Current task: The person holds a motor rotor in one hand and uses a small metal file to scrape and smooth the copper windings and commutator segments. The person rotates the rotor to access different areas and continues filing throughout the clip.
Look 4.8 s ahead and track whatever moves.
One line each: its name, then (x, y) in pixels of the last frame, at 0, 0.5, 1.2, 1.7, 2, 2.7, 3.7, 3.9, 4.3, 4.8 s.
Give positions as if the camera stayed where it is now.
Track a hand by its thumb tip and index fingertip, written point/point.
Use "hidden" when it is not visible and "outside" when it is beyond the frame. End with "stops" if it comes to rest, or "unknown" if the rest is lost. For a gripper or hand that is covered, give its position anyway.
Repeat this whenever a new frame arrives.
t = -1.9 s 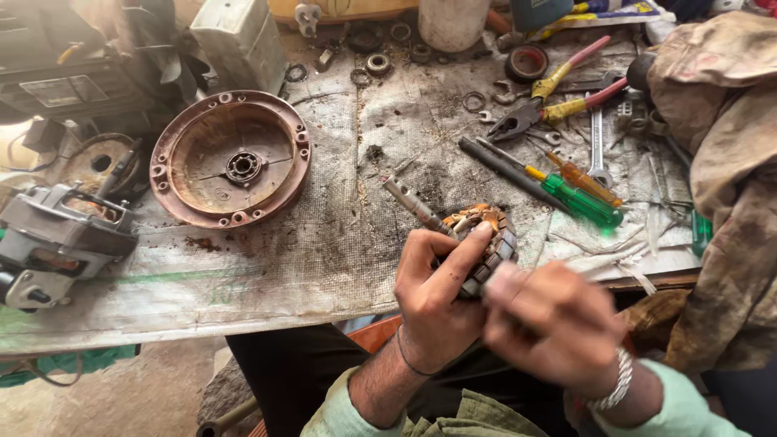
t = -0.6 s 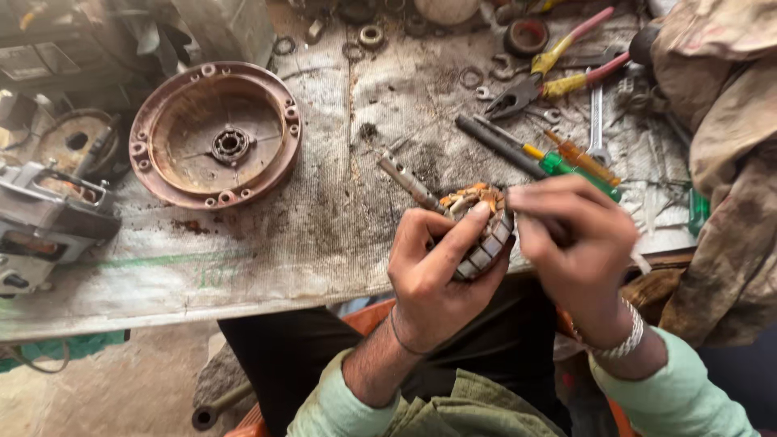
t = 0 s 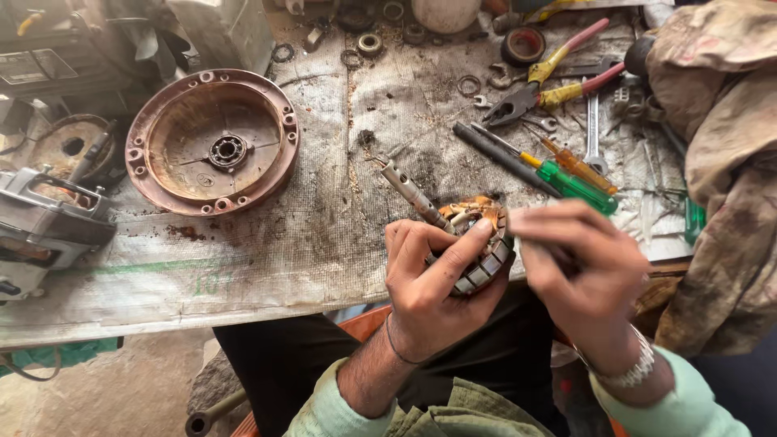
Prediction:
copper-wound motor rotor with shaft: (469, 243) (439, 216) (436, 196) (425, 191) (422, 187) (427, 189) (435, 178) (448, 184) (434, 216) (459, 213)
small dark flat abrasive file: (552, 254) (548, 203) (540, 198) (537, 197) stops
left hand: (498, 260)/(490, 220) (460, 238)/(432, 186) (428, 216)/(414, 162) (427, 211)/(406, 164) (448, 216)/(413, 165) (457, 241)/(414, 156) (439, 225)/(413, 181) (432, 226)/(420, 179) (448, 238)/(407, 175) (485, 235)/(444, 187)
right hand: (532, 232)/(524, 217) (559, 204)/(543, 195) (549, 200)/(536, 190) (545, 199)/(533, 190) (546, 199)/(536, 186) (541, 199)/(534, 188) stops

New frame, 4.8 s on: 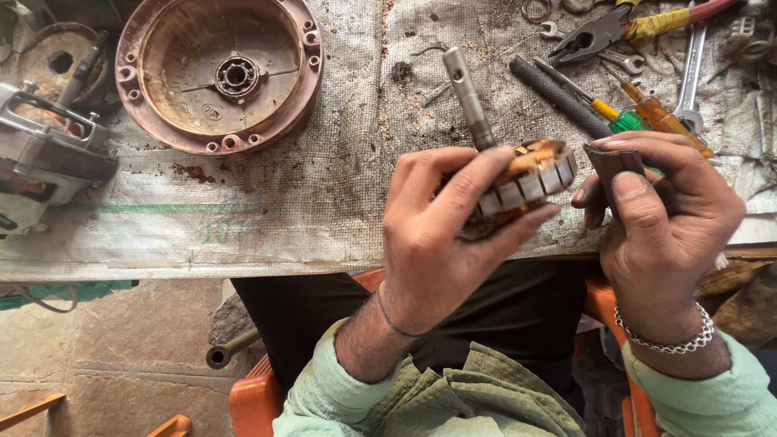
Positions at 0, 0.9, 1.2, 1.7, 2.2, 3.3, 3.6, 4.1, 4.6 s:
copper-wound motor rotor with shaft: (517, 185) (519, 175) (521, 174) (535, 181) (535, 188) (546, 188) stops
small dark flat abrasive file: (616, 170) (615, 170) (614, 170) (571, 252) (585, 270) (580, 272) (612, 242) (611, 249) (611, 252)
left hand: (547, 215)/(504, 148) (548, 215)/(499, 131) (544, 209)/(499, 127) (542, 229)/(527, 160) (553, 230)/(557, 153) (561, 223)/(570, 157) (556, 235)/(572, 158) (562, 238)/(573, 164) (563, 236)/(575, 165)
right hand: (627, 175)/(614, 156) (625, 172)/(613, 155) (624, 172)/(614, 154) (567, 226)/(577, 198) (575, 227)/(585, 199) (567, 244)/(587, 223) (590, 226)/(595, 203) (579, 246)/(588, 221) (569, 236)/(586, 216)

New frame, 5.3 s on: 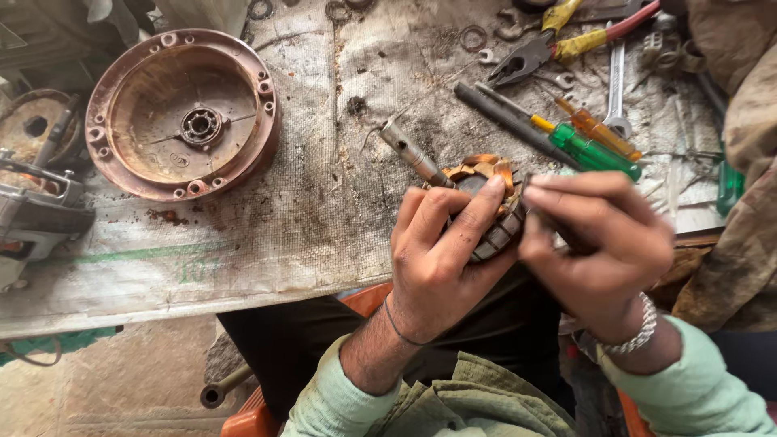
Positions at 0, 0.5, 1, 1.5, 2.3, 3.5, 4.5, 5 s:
small dark flat abrasive file: (559, 227) (557, 234) (561, 249) (550, 273) (549, 271) (527, 296) (550, 266) (555, 256)
left hand: (506, 238)/(497, 177) (506, 234)/(495, 176) (511, 236)/(496, 179) (504, 235)/(494, 180) (504, 236)/(487, 189) (497, 241)/(486, 185) (507, 245)/(501, 189) (508, 249)/(502, 196)
right hand: (527, 219)/(531, 205) (526, 221)/(529, 202) (524, 222)/(529, 205) (522, 229)/(527, 214) (523, 232)/(526, 212) (498, 258)/(506, 243) (521, 239)/(526, 224) (518, 250)/(521, 234)

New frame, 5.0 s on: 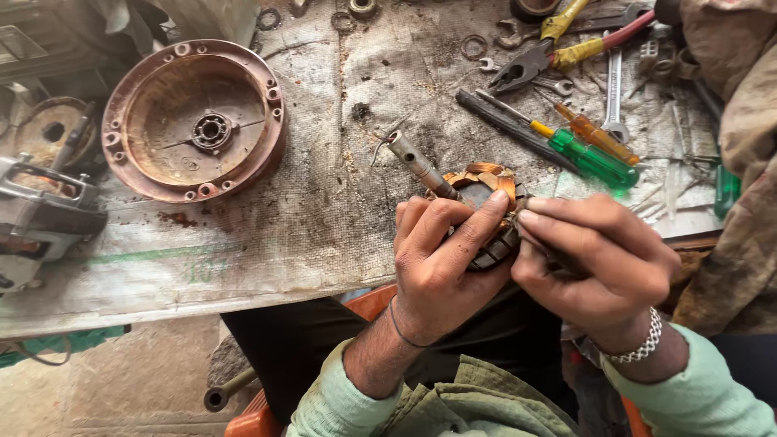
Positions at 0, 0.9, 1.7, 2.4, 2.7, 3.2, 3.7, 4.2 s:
small dark flat abrasive file: (552, 251) (522, 292) (534, 295) (573, 244) (575, 233) (578, 242) (577, 235) (566, 207)
right hand: (517, 247)/(519, 231) (498, 257)/(505, 242) (521, 242)/(521, 231) (545, 217)/(538, 199) (547, 205)/(537, 189) (547, 220)/(539, 202) (544, 212)/(534, 198) (549, 202)/(538, 188)

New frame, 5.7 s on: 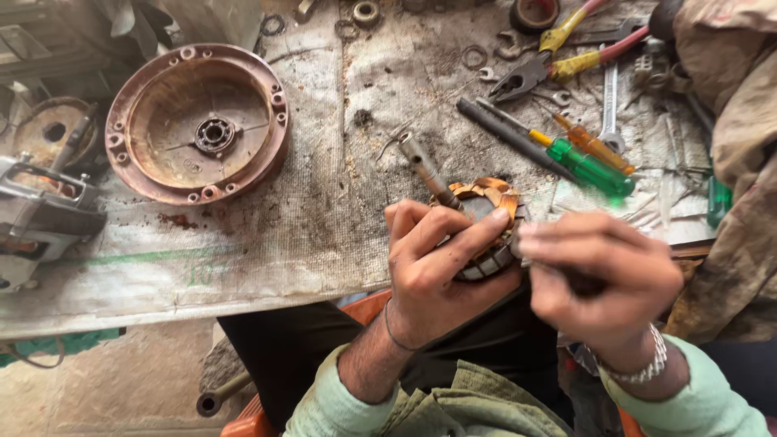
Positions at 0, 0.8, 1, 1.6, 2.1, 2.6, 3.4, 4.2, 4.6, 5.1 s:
copper-wound motor rotor with shaft: (483, 226) (484, 226) (479, 226) (467, 221) (470, 223) (476, 211) (470, 215) (480, 217) stops
small dark flat abrasive file: (575, 278) (586, 302) (578, 206) (546, 189) (538, 220) (557, 190) (559, 227) (563, 242) (540, 274) (528, 290)
left hand: (513, 262)/(506, 214) (517, 263)/(507, 216) (505, 251)/(498, 210) (496, 242)/(474, 201) (496, 245)/(478, 198) (510, 241)/(467, 186) (510, 242)/(466, 194) (509, 255)/(495, 205) (509, 255)/(497, 207) (501, 250)/(494, 206)
right hand: (547, 231)/(537, 221) (557, 263)/(549, 248) (578, 208)/(584, 176) (536, 204)/(510, 181) (516, 230)/(492, 215) (542, 205)/(521, 179) (543, 230)/(542, 185) (531, 229)/(538, 212) (533, 243)/(536, 225) (510, 252)/(518, 233)

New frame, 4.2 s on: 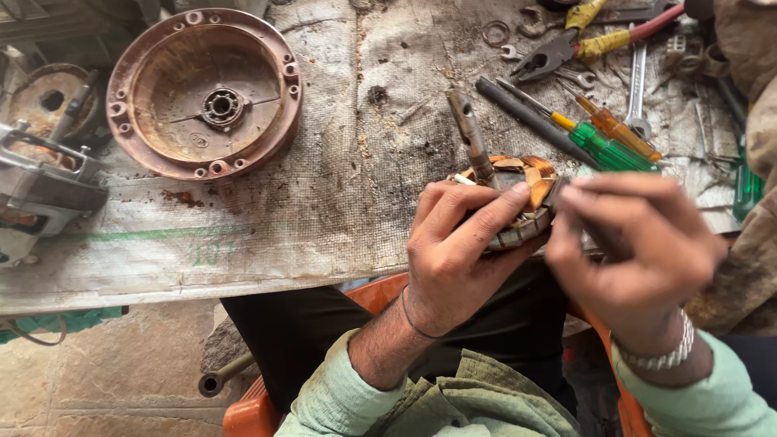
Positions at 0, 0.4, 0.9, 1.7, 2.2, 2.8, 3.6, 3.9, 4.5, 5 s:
small dark flat abrasive file: (595, 228) (569, 261) (557, 277) (577, 257) (582, 249) (561, 269) (576, 243) (552, 281) hidden hidden
right hand: (560, 214)/(569, 195) (561, 228)/(567, 210) (537, 237)/(550, 217) (543, 245)/(549, 220) (540, 237)/(550, 218) (543, 237)/(556, 217) (544, 231)/(554, 216) (531, 244)/(544, 221) (520, 248)/(530, 230) (533, 239)/(540, 226)

